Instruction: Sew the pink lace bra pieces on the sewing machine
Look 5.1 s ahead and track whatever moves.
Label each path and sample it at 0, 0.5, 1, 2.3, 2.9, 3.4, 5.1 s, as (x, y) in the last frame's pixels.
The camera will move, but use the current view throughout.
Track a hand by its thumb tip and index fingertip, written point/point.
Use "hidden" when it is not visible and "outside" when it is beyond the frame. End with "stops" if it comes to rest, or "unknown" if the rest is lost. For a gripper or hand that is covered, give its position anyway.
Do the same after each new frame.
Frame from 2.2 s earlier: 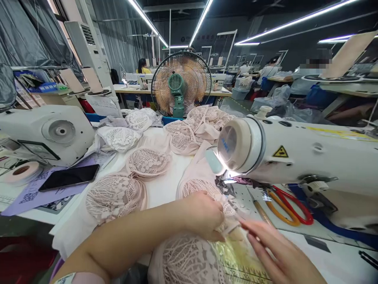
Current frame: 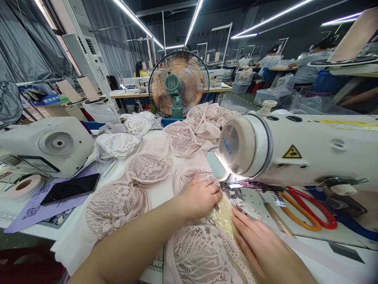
pink lace bra piece: (200, 225) (198, 225) (200, 235) (209, 227) (210, 222) (208, 212) (201, 175)
left hand: (216, 201)/(223, 196) (210, 192)/(217, 185) (238, 225)/(240, 221) (218, 208)/(215, 211) (217, 203)/(219, 202) (214, 198)/(217, 193) (206, 189)/(197, 163)
right hand: (239, 236)/(231, 218) (243, 239)/(233, 225) (246, 264)/(236, 248) (232, 240)/(238, 260) (237, 228)/(229, 216) (235, 218)/(227, 209) (236, 223)/(229, 211)

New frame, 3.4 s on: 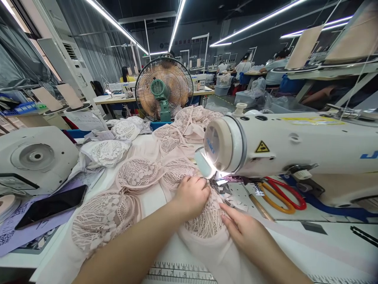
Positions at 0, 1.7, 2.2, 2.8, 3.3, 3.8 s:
pink lace bra piece: (201, 211) (193, 176) (191, 171) (187, 164) (185, 160) (184, 158)
left hand: (205, 197)/(208, 192) (197, 189)/(187, 164) (237, 254)/(225, 233) (222, 230)/(220, 211) (209, 211)/(216, 205) (208, 208)/(214, 206)

